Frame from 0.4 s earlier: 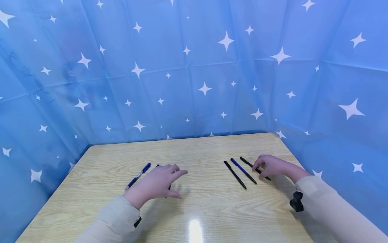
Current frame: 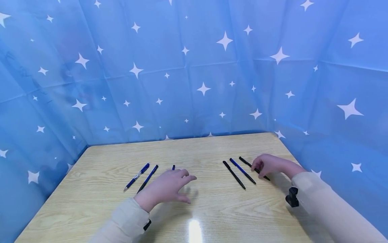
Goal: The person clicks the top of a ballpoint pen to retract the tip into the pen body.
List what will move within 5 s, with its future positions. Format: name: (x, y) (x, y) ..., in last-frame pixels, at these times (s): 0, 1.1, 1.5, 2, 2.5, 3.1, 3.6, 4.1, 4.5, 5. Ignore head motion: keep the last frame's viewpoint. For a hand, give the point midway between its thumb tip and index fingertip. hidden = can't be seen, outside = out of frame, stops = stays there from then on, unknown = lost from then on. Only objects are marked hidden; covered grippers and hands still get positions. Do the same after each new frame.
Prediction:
black ballpoint pen: (255, 169) (248, 164) (236, 164) (224, 163) (216, 163) (208, 159) (207, 157) stops
left hand: (198, 191) (214, 184) (214, 172) (216, 158) (213, 151) (212, 145) (210, 143) stops
right hand: (260, 175) (257, 169) (246, 170) (234, 171) (223, 170) (215, 166) (213, 165) stops

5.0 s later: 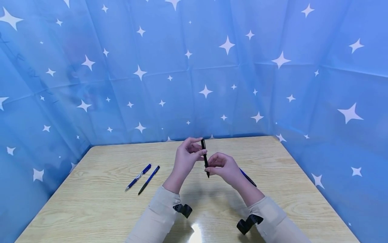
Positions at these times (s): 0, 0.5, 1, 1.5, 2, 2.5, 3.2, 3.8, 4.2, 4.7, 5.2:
black ballpoint pen: (206, 159) (205, 158) (212, 157) (229, 154) (248, 158) (257, 167) stops
left hand: (209, 144) (208, 144) (206, 147) (199, 159) (192, 171) (182, 178) (176, 185) (181, 183) (193, 184) (201, 185) (208, 185)
right hand: (211, 166) (212, 167) (220, 167) (237, 163) (256, 165) (266, 174) (267, 175) (263, 169) (252, 172) (249, 180) (250, 181)

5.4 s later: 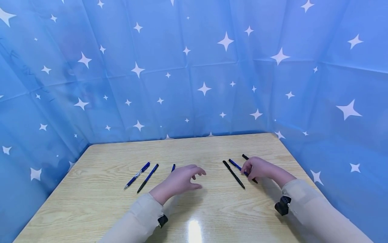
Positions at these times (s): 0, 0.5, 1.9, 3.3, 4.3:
blue pen with black grip: (243, 171) (236, 168) (208, 159) (203, 160) (203, 161)
left hand: (208, 182) (210, 174) (209, 144) stops
right hand: (250, 178) (244, 174) (215, 169) (209, 170) (209, 172)

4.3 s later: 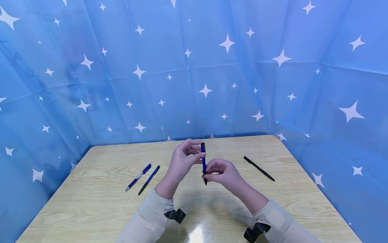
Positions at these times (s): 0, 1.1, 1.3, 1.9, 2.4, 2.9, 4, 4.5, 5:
blue pen with black grip: (204, 163) (227, 165) (232, 166) (245, 169) (247, 171) stops
left hand: (209, 148) (193, 162) (190, 166) (180, 176) (176, 178) (178, 179) (198, 180) (202, 179) (205, 177)
right hand: (210, 174) (235, 174) (241, 173) (254, 174) (256, 177) (255, 178) (240, 184) stops

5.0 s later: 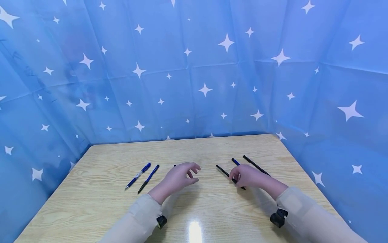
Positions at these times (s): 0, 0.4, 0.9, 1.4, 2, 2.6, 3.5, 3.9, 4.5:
black ballpoint pen: (230, 177) (223, 177) (215, 172) (208, 165) (203, 162) stops
left hand: (204, 176) (205, 171) (205, 160) (205, 151) (207, 147) (208, 148) (208, 149) (207, 151) (205, 148)
right hand: (240, 183) (232, 183) (223, 180) (216, 175) (209, 173) stops

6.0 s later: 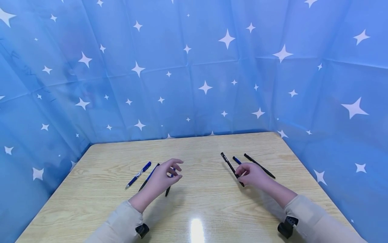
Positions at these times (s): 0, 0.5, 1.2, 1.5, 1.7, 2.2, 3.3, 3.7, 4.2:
blue pen with black grip: (171, 180) (171, 180) (171, 180) (171, 180) (171, 180) (171, 180) (171, 180) (174, 179) (182, 175)
left hand: (187, 170) (182, 174) (178, 176) (177, 175) (177, 174) (180, 177) (178, 185) (178, 184) (185, 179)
right hand: (242, 178) (246, 180) (243, 182) (243, 183) (243, 180) (233, 182) (217, 188) (214, 185) (211, 174)

